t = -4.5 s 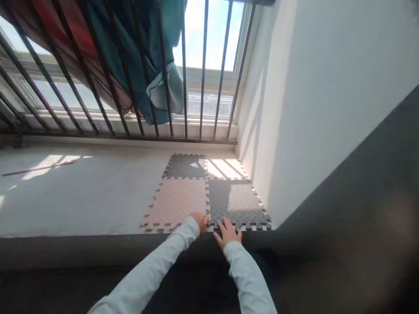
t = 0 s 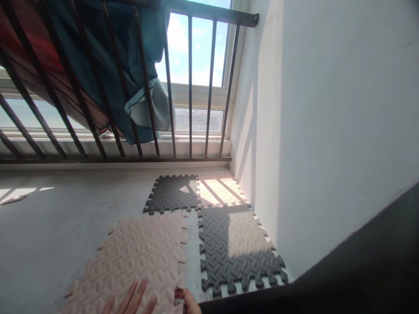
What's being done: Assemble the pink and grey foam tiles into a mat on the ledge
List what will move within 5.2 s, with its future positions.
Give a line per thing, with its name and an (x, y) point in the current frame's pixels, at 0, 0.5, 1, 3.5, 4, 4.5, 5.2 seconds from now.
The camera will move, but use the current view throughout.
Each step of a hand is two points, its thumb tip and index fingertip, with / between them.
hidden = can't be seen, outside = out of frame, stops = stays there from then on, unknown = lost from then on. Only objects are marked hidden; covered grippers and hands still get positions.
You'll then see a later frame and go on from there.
pink foam tile: hidden hidden (70, 266) (92, 275) hidden hidden hidden
grey foam tile: (174, 193) (174, 193) (174, 193) hidden hidden (53, 289) (45, 292)

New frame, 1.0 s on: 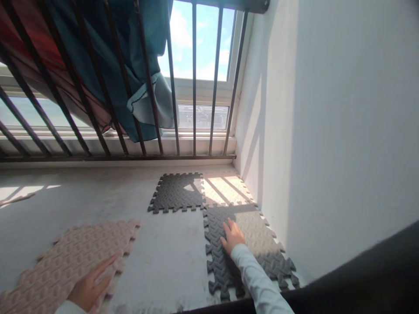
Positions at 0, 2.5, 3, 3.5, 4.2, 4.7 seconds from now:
pink foam tile: (79, 264) (100, 273) hidden hidden hidden hidden
grey foam tile: (177, 192) hidden hidden (63, 286) (56, 288) (65, 281)
right hand: (224, 239)/(224, 223) (211, 224)/(215, 204) (218, 229)/(222, 214) (230, 251)/(234, 235) (240, 265)/(242, 249) (241, 266)/(243, 251)

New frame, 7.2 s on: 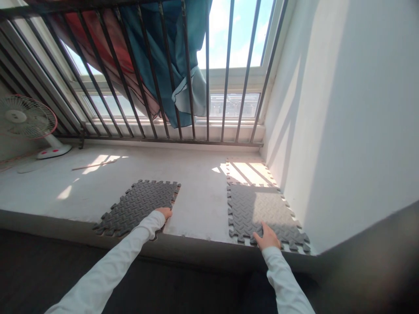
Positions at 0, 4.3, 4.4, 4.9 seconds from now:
grey foam tile: (141, 205) (172, 190) stops
pink foam tile: (249, 173) hidden (258, 153) (221, 137)
right hand: (257, 232)/(261, 223) (246, 216)/(253, 209) (247, 216)/(253, 209) (259, 221)/(261, 212)

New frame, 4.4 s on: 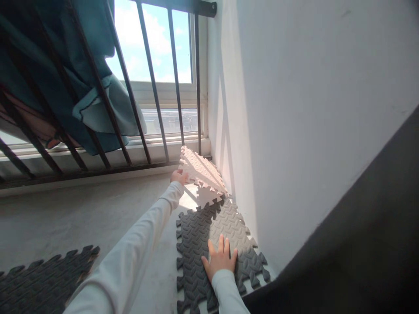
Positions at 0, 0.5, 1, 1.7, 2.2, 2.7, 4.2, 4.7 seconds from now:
pink foam tile: (202, 172) (145, 166) outside outside outside outside outside outside
left hand: (187, 174)/(183, 173) (95, 183)/(87, 180) outside outside outside outside outside unknown
right hand: (202, 256)/(209, 241) (216, 258)/(217, 241) (227, 272)/(231, 255) (233, 283)/(237, 265) (233, 281)/(236, 266) (235, 281)/(240, 265) stops

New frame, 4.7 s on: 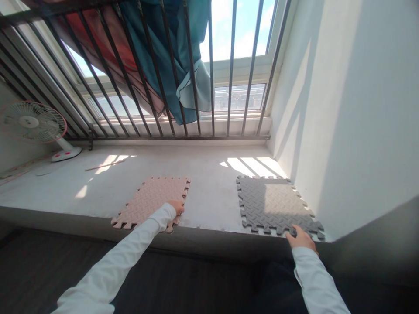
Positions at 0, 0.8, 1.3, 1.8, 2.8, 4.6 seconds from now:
grey foam tile: (275, 205) (275, 205) (274, 206) (252, 182) (154, 200) (153, 201)
right hand: (287, 231)/(291, 225) (288, 232)/(290, 226) (288, 230)/(292, 224) (319, 234)/(320, 228) (295, 231)/(298, 224) (297, 231)/(298, 225)

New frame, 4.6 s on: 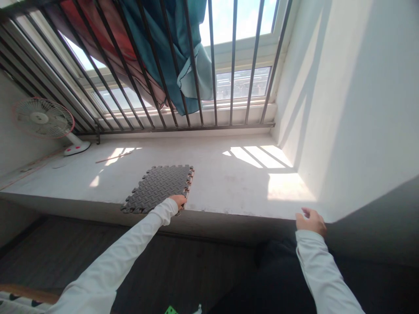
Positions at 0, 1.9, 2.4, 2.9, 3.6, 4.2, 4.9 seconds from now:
grey foam tile: (160, 188) hidden hidden (157, 187) (161, 188) (158, 189) (244, 192)

